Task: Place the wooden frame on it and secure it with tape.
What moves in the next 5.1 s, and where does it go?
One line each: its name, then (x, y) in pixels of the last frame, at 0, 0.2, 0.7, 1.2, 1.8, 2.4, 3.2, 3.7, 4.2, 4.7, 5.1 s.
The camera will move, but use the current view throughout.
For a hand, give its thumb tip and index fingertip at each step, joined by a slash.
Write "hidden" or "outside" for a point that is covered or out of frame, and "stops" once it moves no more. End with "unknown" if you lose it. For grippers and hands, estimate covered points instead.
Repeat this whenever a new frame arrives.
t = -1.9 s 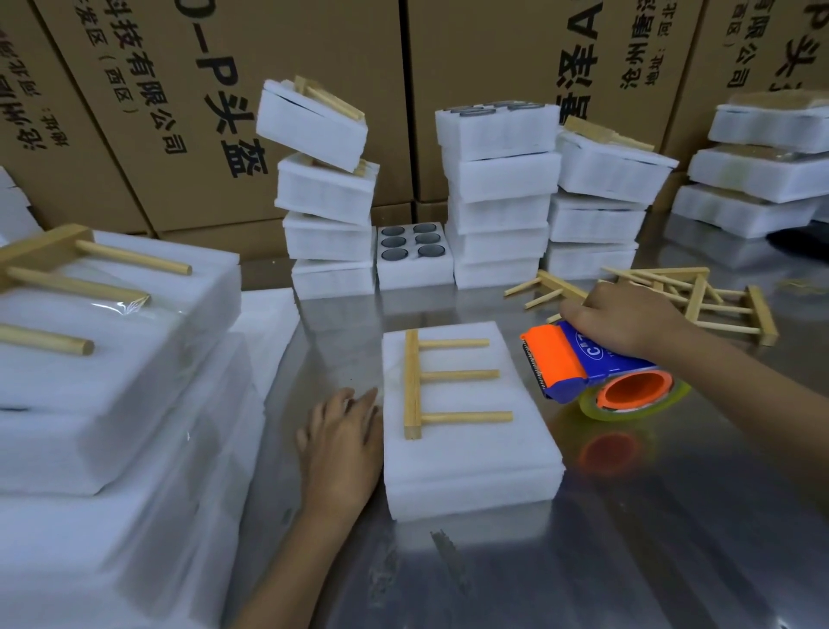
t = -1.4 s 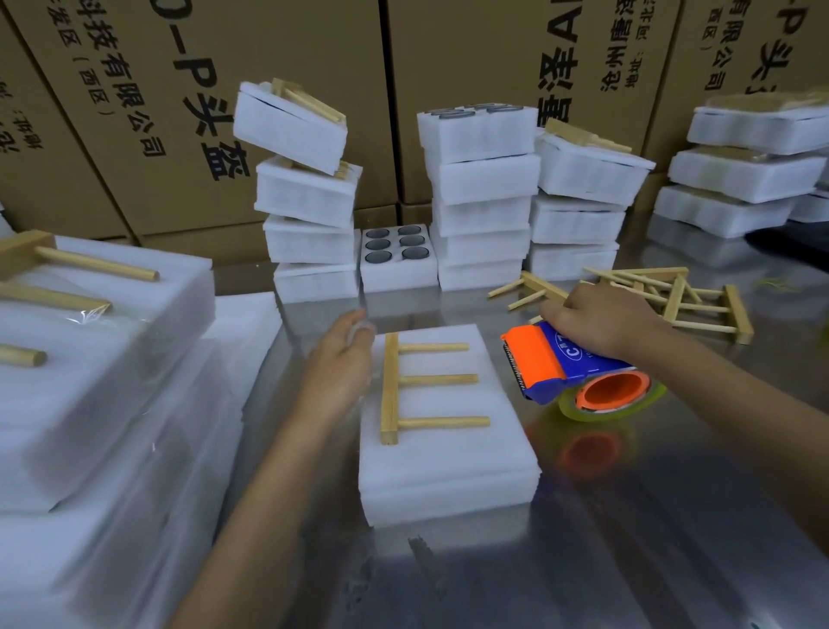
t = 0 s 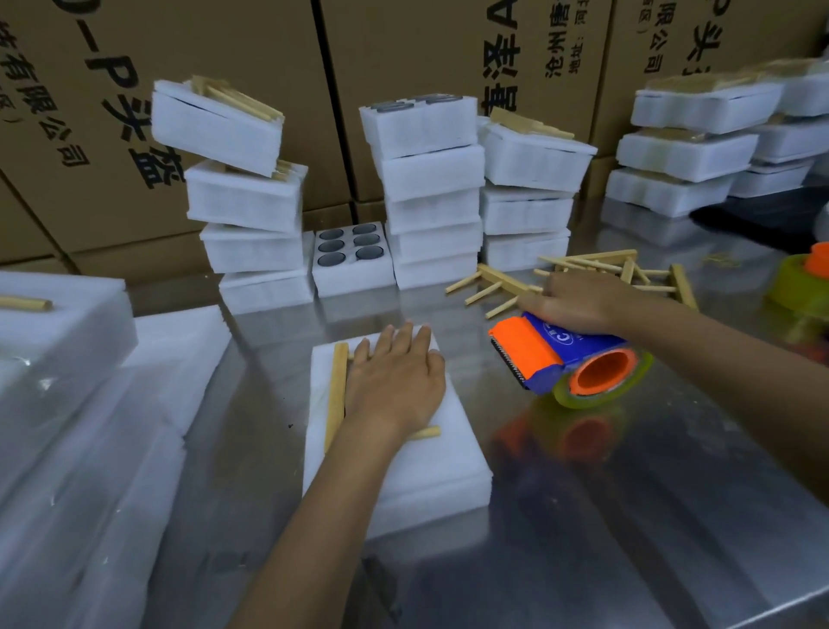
orange and blue tape dispenser: (567, 358) (625, 360) (591, 375) (587, 372) (598, 381) (639, 380) stops
white foam box with wooden frame: (395, 438) (395, 438) (395, 438) (395, 438) (395, 438) (395, 438) (395, 438) (395, 438) (360, 427) (321, 393) (342, 375)
left hand: (429, 348)/(423, 317) (436, 349)/(427, 317) (502, 344)/(494, 372) (512, 363)/(503, 372) (481, 327)/(505, 343) (481, 330)/(498, 331) (449, 322)/(468, 299) (420, 294)/(438, 266) (306, 344)/(334, 354) (256, 334)/(276, 320) (276, 361)/(309, 349)
right hand: (515, 293)/(544, 317) (573, 289)/(604, 317) (542, 302)/(584, 324) (539, 305)/(573, 321) (616, 330)/(641, 367) (518, 334)/(523, 300) (481, 374)/(508, 405) (457, 382)/(475, 407) (433, 378)/(442, 396) (381, 354)/(361, 373) (403, 354)/(389, 358)

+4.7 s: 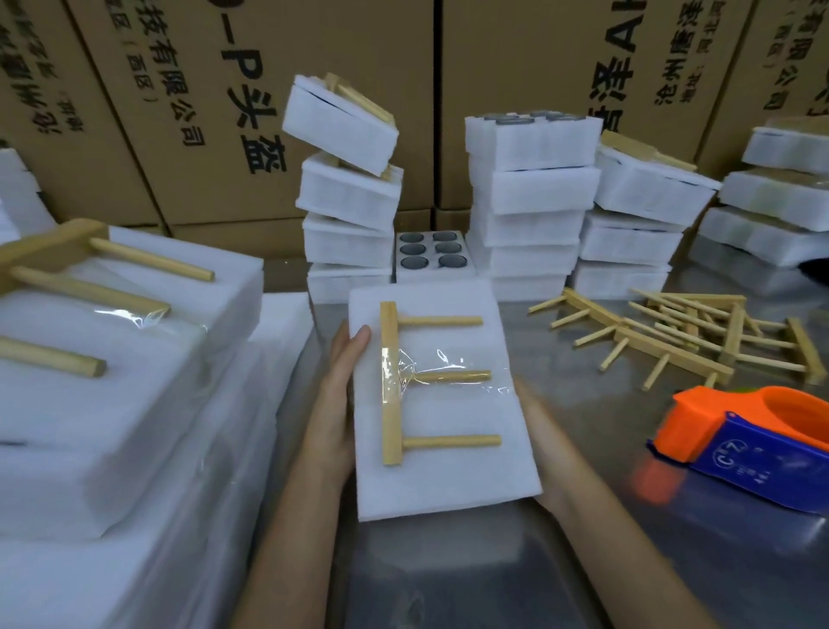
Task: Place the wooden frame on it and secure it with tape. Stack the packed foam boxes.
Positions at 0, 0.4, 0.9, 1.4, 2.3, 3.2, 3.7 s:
white foam box with wooden frame: (440, 399) (451, 383) (431, 373) (435, 360) (440, 320) (440, 316) (443, 301)
white foam box with six cups: (433, 255) (433, 255) (433, 255) (433, 255) (426, 250) (436, 206) (455, 187)
left hand: (373, 329)/(383, 317) (379, 358)/(406, 350) (361, 348)/(399, 348) (371, 351)/(389, 339) (417, 324)/(400, 299) (447, 372)/(403, 301) (437, 338)/(407, 294)
right hand: (487, 367)/(466, 384) (504, 370)/(487, 372) (483, 380)/(469, 373) (483, 352)/(472, 353) (433, 266)/(438, 262) (449, 221)/(446, 198) (479, 205)/(474, 178)

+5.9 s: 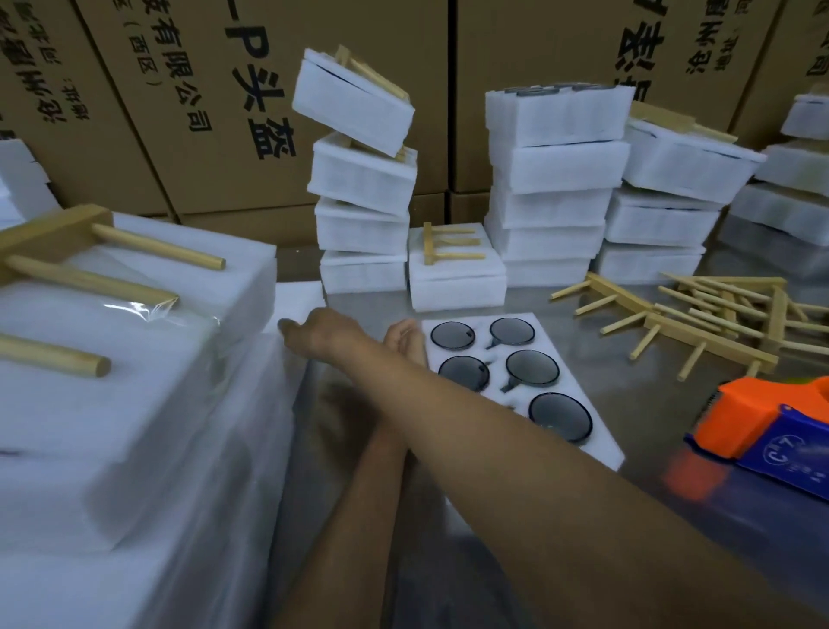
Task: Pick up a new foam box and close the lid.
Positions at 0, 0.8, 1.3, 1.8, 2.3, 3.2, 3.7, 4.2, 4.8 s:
thin white foam lid: (295, 314) (297, 310) (321, 297) (353, 280) (526, 389) (511, 380) (514, 378) (512, 376) (519, 387)
three-peg wooden frame: (702, 345) (702, 345) (702, 345) (702, 345) (702, 345) (665, 366) (650, 363) (612, 286) (485, 354)
right hand: (283, 325)/(307, 337) (291, 360)/(297, 364) unknown

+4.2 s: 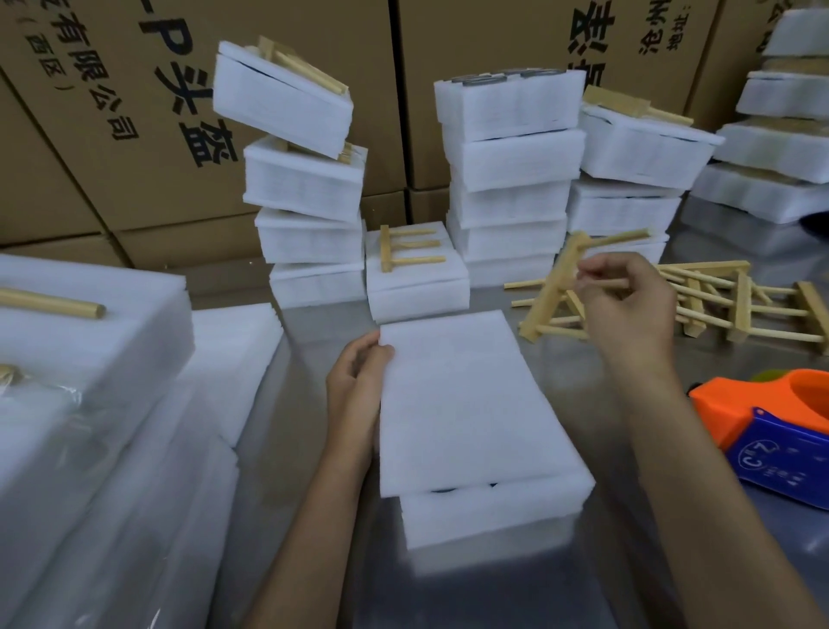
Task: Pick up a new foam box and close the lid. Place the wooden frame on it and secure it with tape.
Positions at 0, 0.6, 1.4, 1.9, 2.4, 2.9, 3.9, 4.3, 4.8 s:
orange and blue tape dispenser: (773, 434) (773, 434) (773, 434) (773, 434) (773, 434) (756, 425) (674, 385) (653, 373) (705, 345)
white foam box with six cups: (486, 447) (486, 447) (487, 438) (484, 442) (498, 465) (500, 479) stops
thin white foam lid: (470, 403) (477, 416) (484, 406) (481, 410) (497, 433) (502, 449) stops
three-peg wooden frame: (576, 285) (448, 370) (496, 417) stops
left hand: (385, 349)/(385, 333) (384, 342)/(390, 323) (400, 343)/(409, 318) (392, 347)/(400, 330) (399, 351)/(421, 351) (386, 363)/(404, 357) (580, 399)/(618, 398) (558, 370)/(592, 379) (321, 338)/(331, 342)
right hand: (584, 284)/(583, 266) (456, 343)/(447, 329) (507, 296)/(486, 301) (515, 324)/(496, 319) (533, 343)/(512, 331) (772, 390)/(798, 397) (789, 298)/(774, 385) (751, 283)/(741, 368) (727, 256)/(743, 310)

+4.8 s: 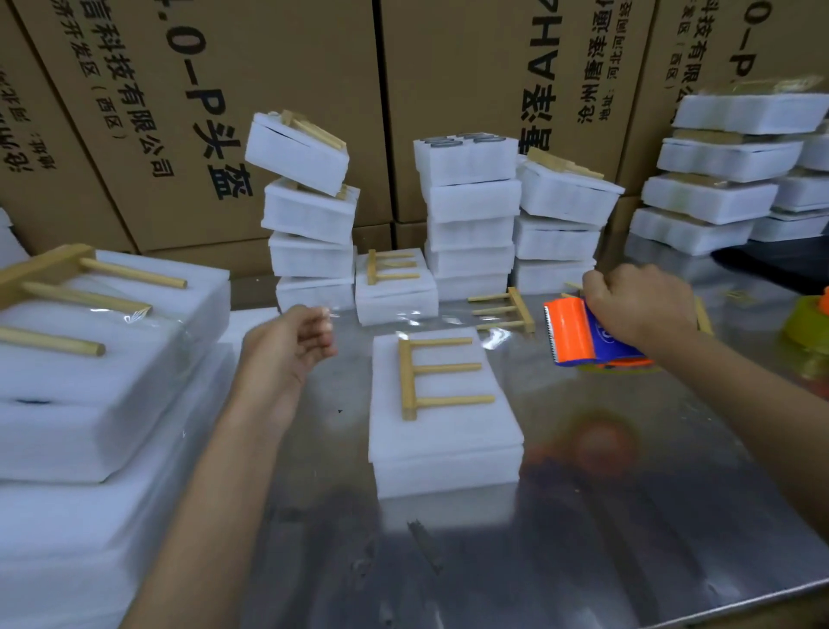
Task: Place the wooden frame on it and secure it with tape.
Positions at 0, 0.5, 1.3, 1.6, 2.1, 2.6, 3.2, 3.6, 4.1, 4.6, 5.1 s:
orange and blue tape dispenser: (598, 333) (570, 342) (567, 374) (564, 374) (564, 375) (582, 377) (628, 380) (630, 380) (622, 371) (627, 366) (619, 367)
left hand: (321, 312)/(328, 313) (296, 363)/(297, 374) (353, 397)/(322, 359) (438, 305)/(431, 269) (456, 323)/(440, 295) (479, 343)/(467, 323) (524, 339)/(517, 349) (557, 363)/(553, 372) (551, 361)/(553, 369) (556, 345)/(558, 353) (555, 344)/(571, 344)
right hand: (596, 266)/(610, 303) (528, 277)/(557, 302) (529, 306)/(556, 336) (530, 306)/(556, 335) (532, 305)/(558, 333) (545, 312)/(568, 334) (594, 313)/(615, 331) (594, 314)/(619, 339) (606, 312)/(612, 332) (591, 319)/(593, 329) (639, 333)/(662, 344)

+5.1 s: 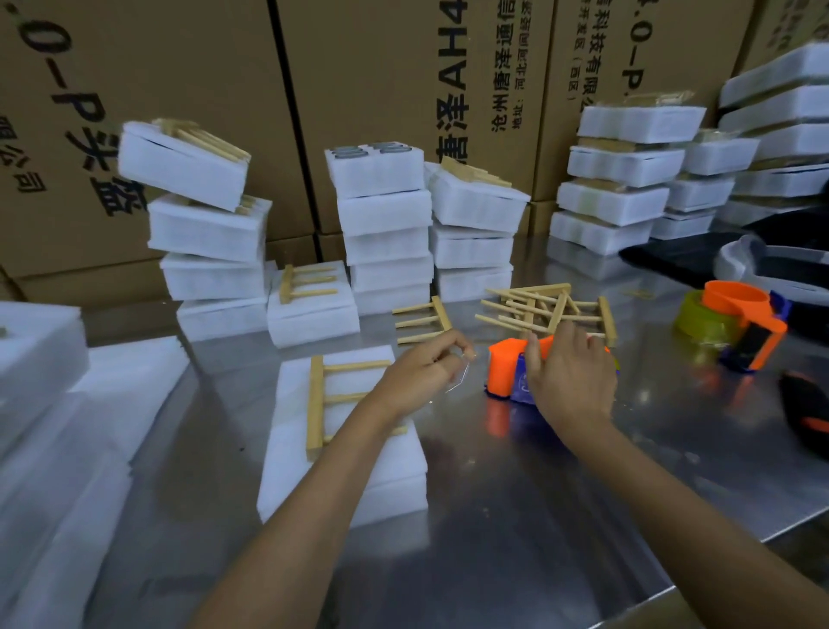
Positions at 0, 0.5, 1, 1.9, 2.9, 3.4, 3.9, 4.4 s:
orange and blue tape dispenser: (534, 372) (560, 378) stops
white foam box with six cups: (343, 444) (343, 444) (343, 444) (301, 380) (276, 375) (279, 261) (283, 238) (280, 257)
thin white foam lid: (341, 420) (341, 420) (341, 420) (299, 372) (272, 366) (293, 246) (301, 229) (294, 242)
three-peg wooden frame: (339, 401) (339, 401) (339, 401) (280, 355) (252, 347) (296, 235) (303, 217) (293, 232)
left hand: (458, 360)/(476, 359) (445, 355)/(472, 342) (289, 328)/(290, 298) (246, 360)/(261, 344) (228, 363)/(252, 355) (214, 370)/(261, 359) stops
right hand: (543, 340)/(565, 349) (475, 374)/(474, 353) (415, 416)/(436, 414) (359, 367)/(349, 373) (325, 378)/(336, 373) (352, 299)/(320, 296) (330, 268)/(303, 268) (329, 273)/(308, 283)

